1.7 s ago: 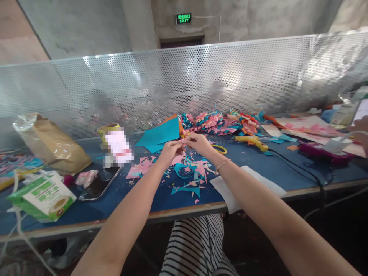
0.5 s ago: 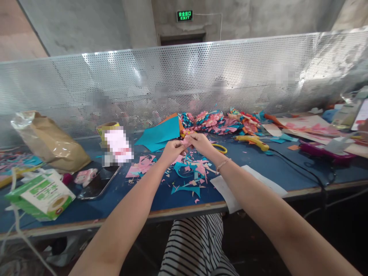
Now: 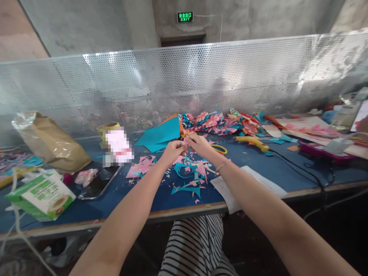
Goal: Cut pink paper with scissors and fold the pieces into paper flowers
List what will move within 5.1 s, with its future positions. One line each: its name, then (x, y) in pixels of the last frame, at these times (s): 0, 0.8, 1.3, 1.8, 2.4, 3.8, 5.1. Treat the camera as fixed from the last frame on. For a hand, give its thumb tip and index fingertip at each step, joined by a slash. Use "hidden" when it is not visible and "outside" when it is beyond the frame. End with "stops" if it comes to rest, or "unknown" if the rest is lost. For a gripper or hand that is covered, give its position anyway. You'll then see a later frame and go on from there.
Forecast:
left hand: (189, 145)/(187, 151) (190, 145)/(187, 152) (189, 146)/(186, 152) (188, 148)/(187, 153) (187, 150)/(188, 155) (185, 138)/(185, 145) (185, 141)/(182, 142)

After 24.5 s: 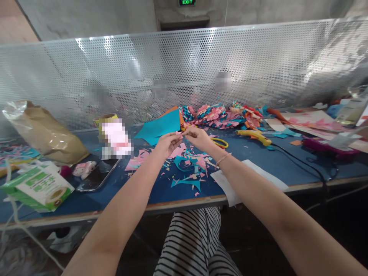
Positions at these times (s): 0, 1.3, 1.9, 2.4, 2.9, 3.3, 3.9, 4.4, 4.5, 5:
left hand: (181, 136)/(178, 134) (182, 133)/(179, 133) (182, 134)/(179, 133) (186, 136)/(182, 136) (180, 132)/(180, 135) (183, 134)/(181, 132) (184, 135)/(182, 133) (186, 136)/(181, 136) stops

